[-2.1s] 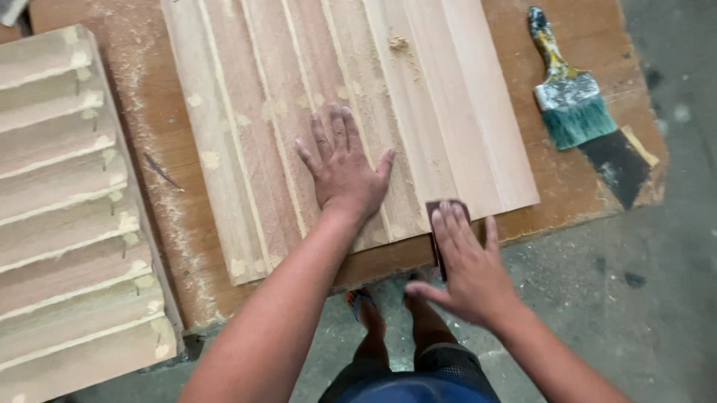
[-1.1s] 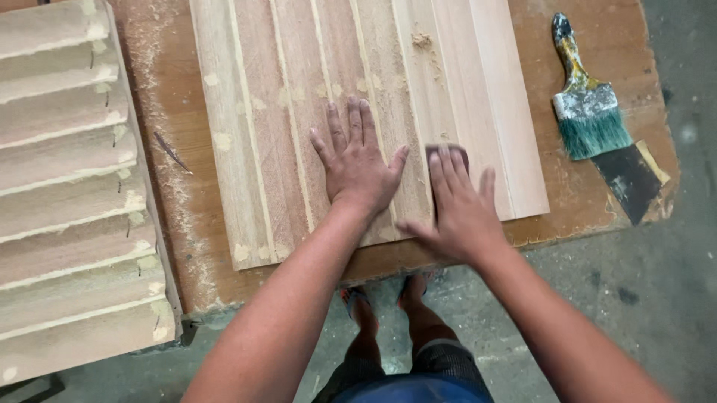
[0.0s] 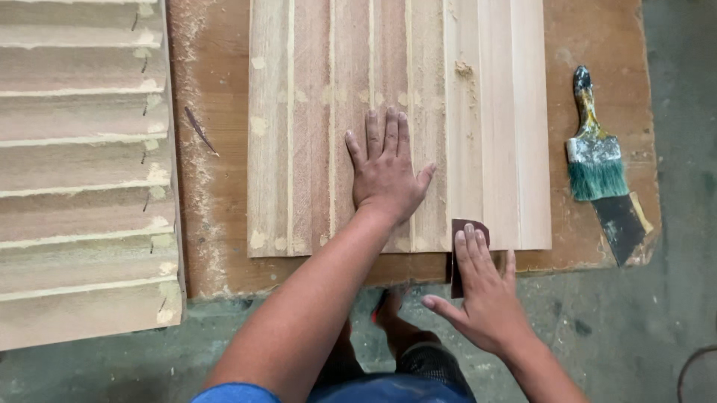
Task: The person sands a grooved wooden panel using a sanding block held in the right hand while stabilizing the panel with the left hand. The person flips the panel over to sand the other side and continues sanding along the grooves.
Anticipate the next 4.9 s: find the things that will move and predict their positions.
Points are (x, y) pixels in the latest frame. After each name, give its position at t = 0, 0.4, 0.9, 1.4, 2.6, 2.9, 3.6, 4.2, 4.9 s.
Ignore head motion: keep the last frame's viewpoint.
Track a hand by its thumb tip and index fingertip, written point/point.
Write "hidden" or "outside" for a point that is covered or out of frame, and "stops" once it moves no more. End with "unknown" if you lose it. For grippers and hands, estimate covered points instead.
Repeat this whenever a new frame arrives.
dark maroon sandpaper block: (469, 256) (473, 248) (469, 254) (465, 246) (463, 242) (461, 155) (464, 251) (460, 177) (465, 208)
left hand: (432, 168)/(401, 121) (434, 164)/(401, 116) (433, 167)/(403, 121) (433, 168)/(403, 123) (518, 293)/(484, 225) (527, 212)/(469, 150) (524, 291)/(488, 230) (527, 241)/(464, 171) (532, 257)/(473, 190)
right hand: (418, 289)/(454, 226) (426, 277)/(458, 215) (422, 281)/(452, 226) (418, 259)/(451, 211) (491, 97)/(515, 67) (488, 101)/(513, 70) stops

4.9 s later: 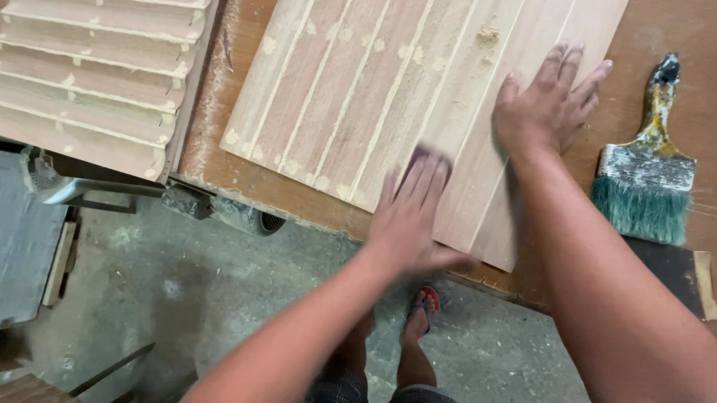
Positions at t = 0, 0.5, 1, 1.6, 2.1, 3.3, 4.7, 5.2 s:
dark maroon sandpaper block: (423, 176) (442, 131) (441, 133) (403, 217) (408, 208) (452, 111) (451, 105) (456, 102)
left hand: (485, 258)/(443, 161) (504, 218)/(457, 128) (501, 225)/(458, 132) (448, 309)/(427, 201) (474, 294)/(431, 194) (506, 206)/(468, 113) (533, 186)/(471, 103) (533, 186)/(468, 107)
right hand: (512, 74)/(565, 43) (512, 72)/(565, 42) (517, 76)/(562, 46) (515, 77)/(560, 45) (515, 75)/(561, 43) (517, 90)/(554, 54) stops

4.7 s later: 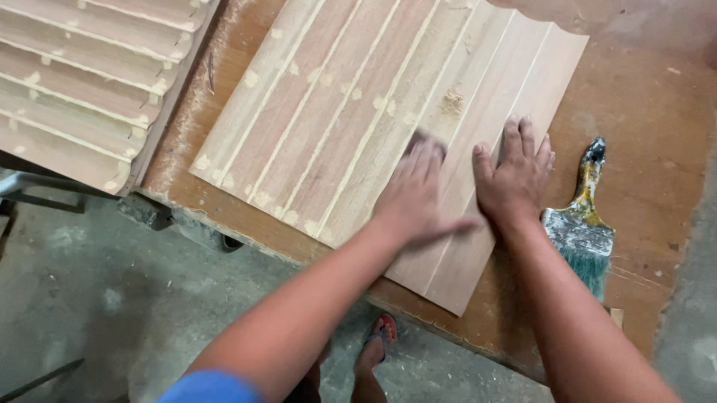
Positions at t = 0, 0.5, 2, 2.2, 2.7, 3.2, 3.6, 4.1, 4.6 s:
dark maroon sandpaper block: (420, 159) (424, 157) (384, 250) (396, 217) (401, 201) (386, 237) (394, 221) (376, 261) (410, 180)
left hand: (484, 241)/(438, 158) (484, 242)/(435, 161) (448, 331)/(405, 237) (465, 289)/(418, 202) (460, 284)/(418, 199) (449, 314)/(409, 227) (458, 304)/(412, 215) (442, 341)/(400, 242) (450, 246)/(432, 176)

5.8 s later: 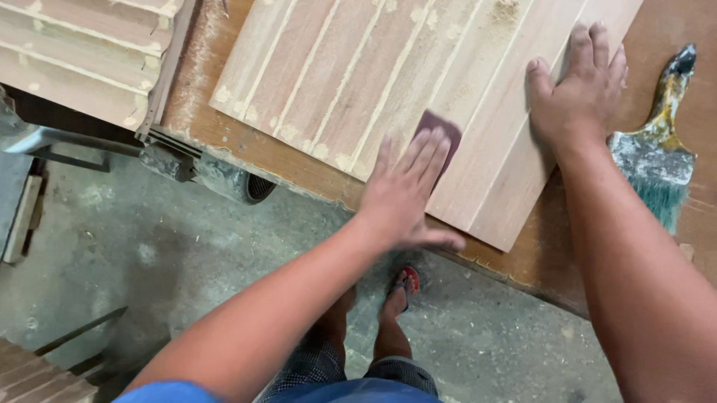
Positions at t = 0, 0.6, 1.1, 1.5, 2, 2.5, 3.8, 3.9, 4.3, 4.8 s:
dark maroon sandpaper block: (431, 146) (406, 204) (432, 153) (381, 283) (425, 291) (410, 212) (409, 223) (415, 216) (425, 201) (432, 191)
left hand: (467, 254)/(444, 147) (452, 297)/(425, 188) (470, 250)/(446, 145) (356, 312)/(389, 289) (415, 229)/(445, 160) (427, 107)/(425, 60) (435, 99)/(429, 37) stops
right hand: (540, 63)/(581, 26) (536, 62)/(580, 23) (537, 63)/(582, 24) (517, 96)/(556, 56) (416, 314)/(420, 303) (380, 222)/(421, 195) (382, 237)/(419, 198) (388, 228)/(425, 189) (395, 225)/(432, 185) (399, 220)/(432, 177)

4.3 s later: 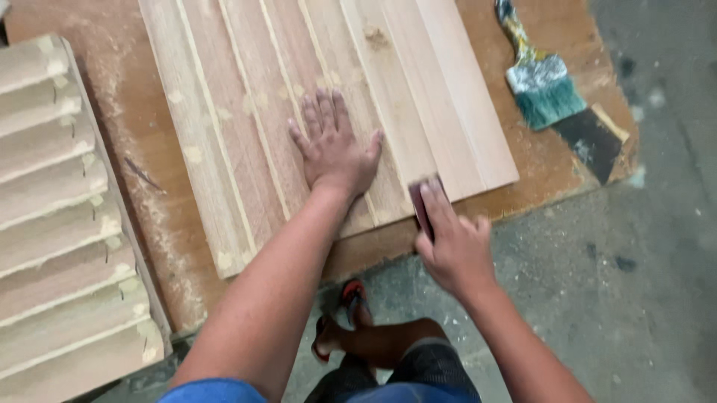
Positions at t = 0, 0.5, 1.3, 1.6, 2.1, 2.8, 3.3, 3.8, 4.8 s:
dark maroon sandpaper block: (430, 207) (429, 197) (434, 214) (431, 219) (425, 190) (434, 202) (434, 199) (439, 228) (438, 220)
right hand: (426, 241)/(424, 193) (424, 235)/(420, 187) (428, 244)/(420, 195) (425, 246)/(418, 196) (419, 230)/(412, 180) (425, 235)/(414, 191) (423, 230)/(414, 186) (431, 255)/(420, 209) (427, 244)/(419, 197)

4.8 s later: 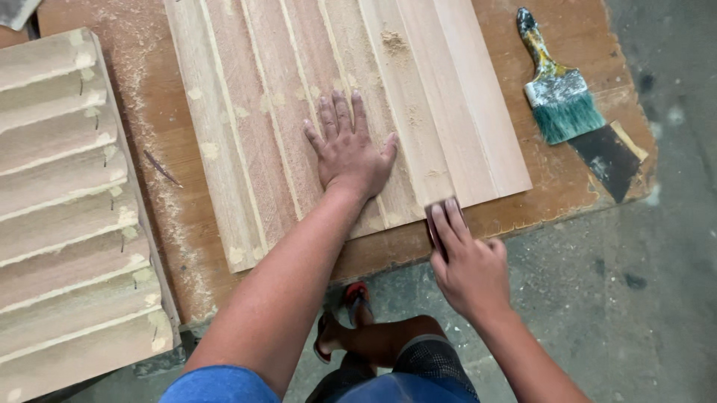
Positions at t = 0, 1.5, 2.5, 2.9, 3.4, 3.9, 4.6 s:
dark maroon sandpaper block: (448, 228) (446, 221) (447, 221) (436, 194) (444, 217) (437, 191) (444, 209)
right hand: (436, 251)/(429, 204) (439, 251)/(429, 204) (434, 246)/(427, 197) (428, 235)/(422, 187) (432, 250)/(430, 204) (429, 231)/(426, 182) (397, 249)/(428, 193)

